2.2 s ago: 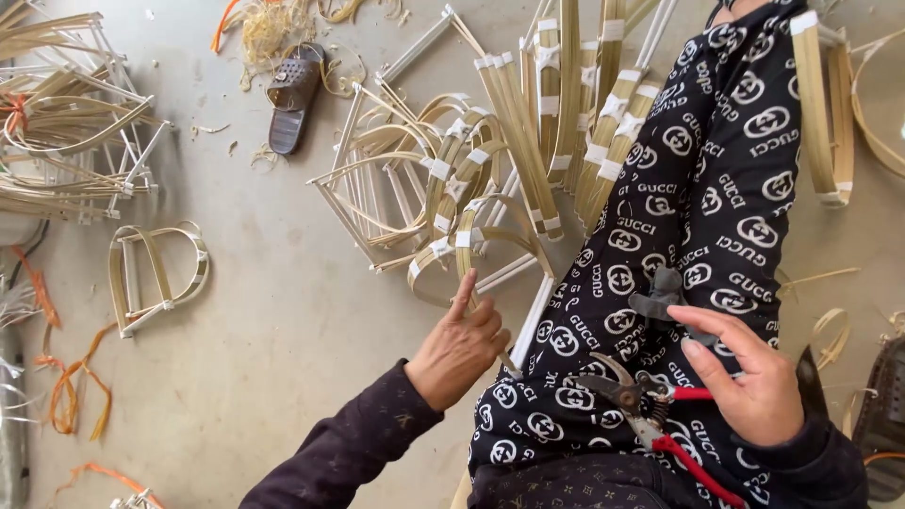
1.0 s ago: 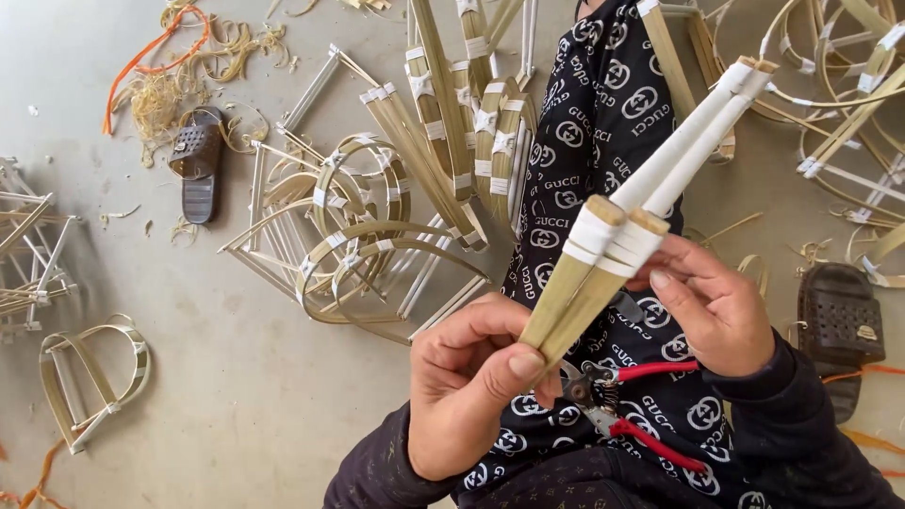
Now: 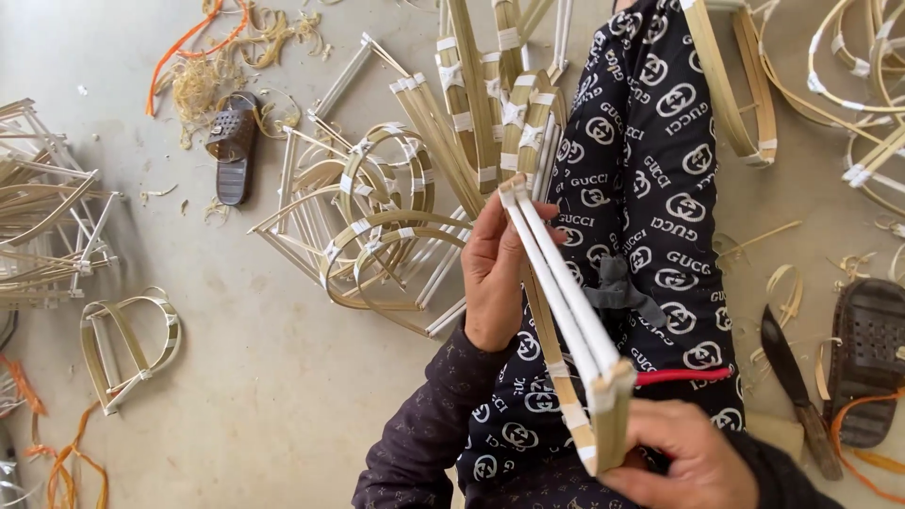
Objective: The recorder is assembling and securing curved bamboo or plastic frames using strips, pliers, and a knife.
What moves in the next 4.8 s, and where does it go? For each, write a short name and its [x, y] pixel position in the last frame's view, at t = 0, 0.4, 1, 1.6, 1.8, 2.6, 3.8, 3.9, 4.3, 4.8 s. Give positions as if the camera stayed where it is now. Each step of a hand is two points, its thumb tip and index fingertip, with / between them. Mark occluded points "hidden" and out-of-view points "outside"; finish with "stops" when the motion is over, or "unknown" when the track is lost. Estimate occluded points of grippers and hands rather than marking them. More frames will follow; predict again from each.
D-shaped bamboo frame with white bars: [566, 332] [537, 346] [629, 329] outside outside hidden hidden hidden hidden hidden
D-shaped bamboo frame with white bars: [537, 134] [537, 134] [537, 134] [537, 134] [537, 134] [562, 140] [638, 287] [582, 263] [614, 258] [724, 337]
dark grey cloth: [619, 290] [619, 290] [619, 290] [619, 290] [619, 290] [619, 290] [619, 290] [619, 290] [645, 289] [585, 298]
left hand: [519, 223]/[525, 184] [519, 231]/[534, 204] [597, 407]/[584, 306] [497, 226]/[490, 191] [509, 210]/[493, 168] [473, 266]/[441, 231] [575, 335]/[599, 324] [576, 340]/[596, 312] [572, 324]/[582, 290] [605, 359]/[619, 327]
right hand: [617, 477]/[608, 460] [617, 457]/[601, 406] [660, 316]/[633, 312] outside outside [824, 271]/[771, 243] [629, 286]/[626, 232] [595, 303]/[597, 252] [645, 292]/[660, 266] [618, 297]/[636, 256]

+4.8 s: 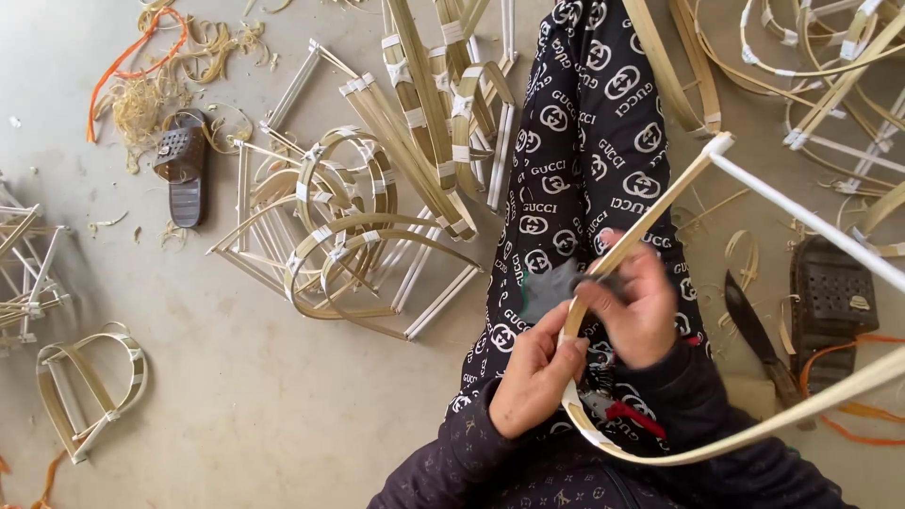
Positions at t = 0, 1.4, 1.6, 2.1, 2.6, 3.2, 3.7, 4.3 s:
D-shaped bamboo frame with white bars: [693, 311] [610, 219] [663, 252] [677, 274] [573, 205] [632, 244] [647, 251] [594, 279]
dark grey cloth: [559, 287] [603, 304] [575, 306] [613, 279] [613, 283] [578, 272] [603, 261] [558, 275]
left hand: [584, 345]/[595, 311] [518, 346]/[517, 304] [573, 383]/[572, 346] [573, 400]/[578, 363] [498, 354]/[500, 314] [540, 374]/[545, 339] [558, 370]/[576, 368] [525, 389]/[530, 363]
right hand: [591, 282]/[605, 239] [586, 312]/[604, 239] [563, 316]/[559, 292] [581, 268]/[588, 270] [623, 244]/[600, 217] [559, 273]/[558, 265] [561, 252]/[569, 244] [553, 282]/[540, 269]

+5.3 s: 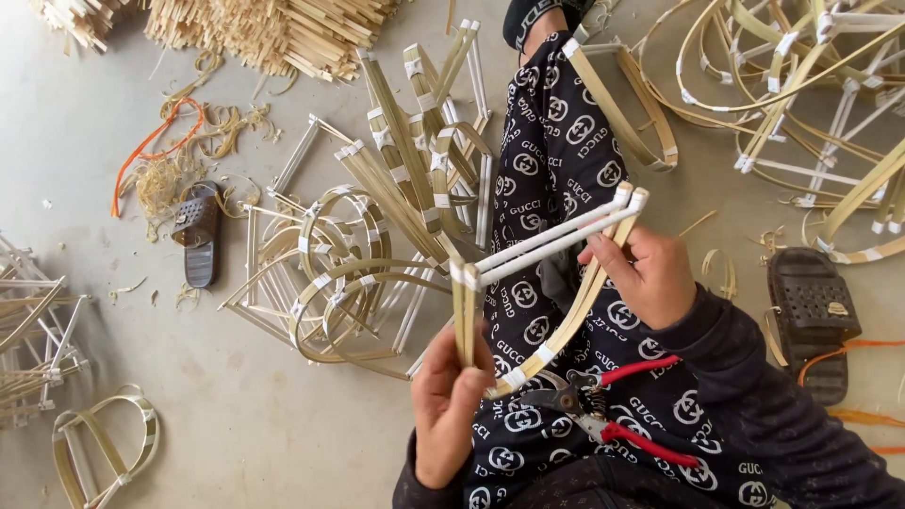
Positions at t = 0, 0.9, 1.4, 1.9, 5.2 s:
D-shaped bamboo frame with white bars: [544, 290] [542, 352] [654, 243] hidden hidden
D-shaped bamboo frame with white bars: [457, 177] [457, 177] [457, 177] [456, 143] [648, 202]
left hand: [479, 361]/[486, 353] [457, 279]/[459, 249] [485, 270]/[465, 226] [466, 194]/[442, 175] unknown
right hand: [596, 238]/[591, 244] [589, 392]/[614, 392] [757, 254]/[740, 263] [841, 138]/[812, 134] [670, 255]/[644, 239]

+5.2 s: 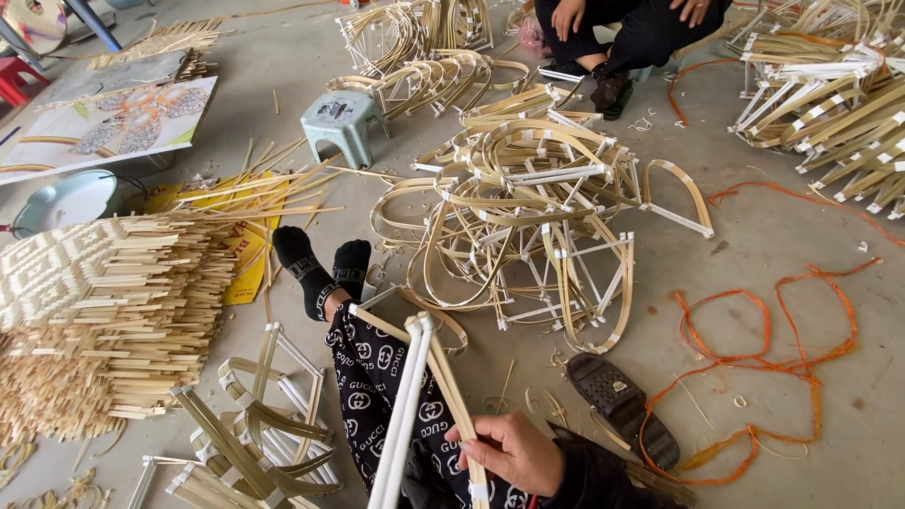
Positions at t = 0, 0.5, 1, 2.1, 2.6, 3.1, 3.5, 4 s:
D-shaped bamboo frame with white bars: [424, 417] [432, 415] [371, 437] outside outside [465, 477] outside outside
right hand: [467, 443]/[451, 441] [467, 443]/[449, 437] [464, 494]/[455, 465] outside outside outside outside outside

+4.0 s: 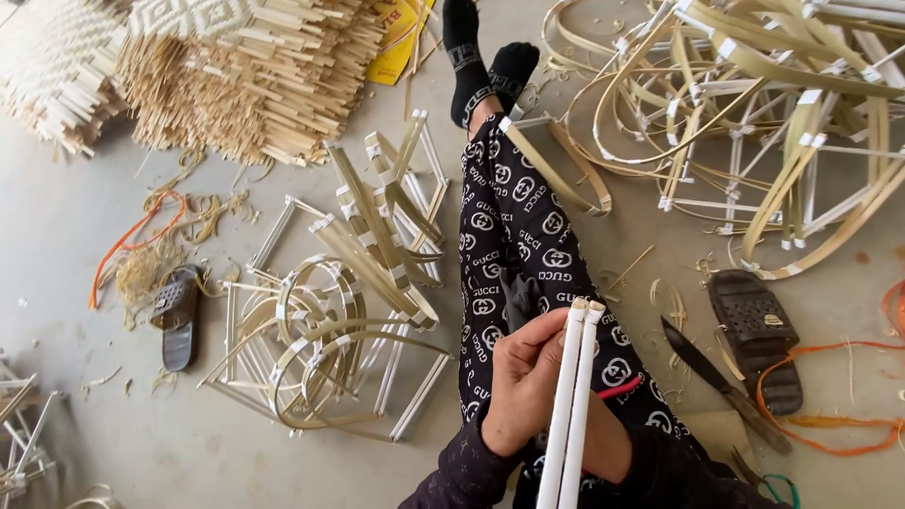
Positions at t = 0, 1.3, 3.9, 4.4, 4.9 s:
D-shaped bamboo frame with white bars: [570, 403] [537, 473] hidden hidden [453, 409]
red-handled pruning shears: [617, 392] [574, 402] hidden hidden [576, 436]
left hand: [567, 333]/[583, 312] [516, 400]/[531, 379] unknown
right hand: [543, 420]/[541, 417] [606, 433]/[562, 357] unknown

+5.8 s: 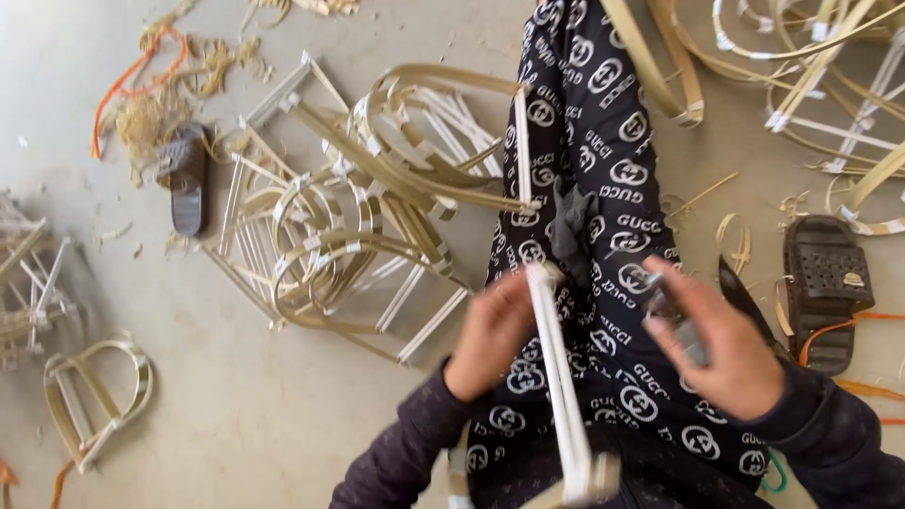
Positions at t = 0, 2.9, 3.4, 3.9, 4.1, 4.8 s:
D-shaped bamboo frame with white bars: [552, 396] [641, 235] [646, 252] [650, 269] [874, 164] [642, 286]
red-handled pruning shears: [676, 318] hidden hidden hidden [659, 374] [659, 374]
right hand: [651, 339]/[644, 267] [624, 291]/[610, 275] unknown

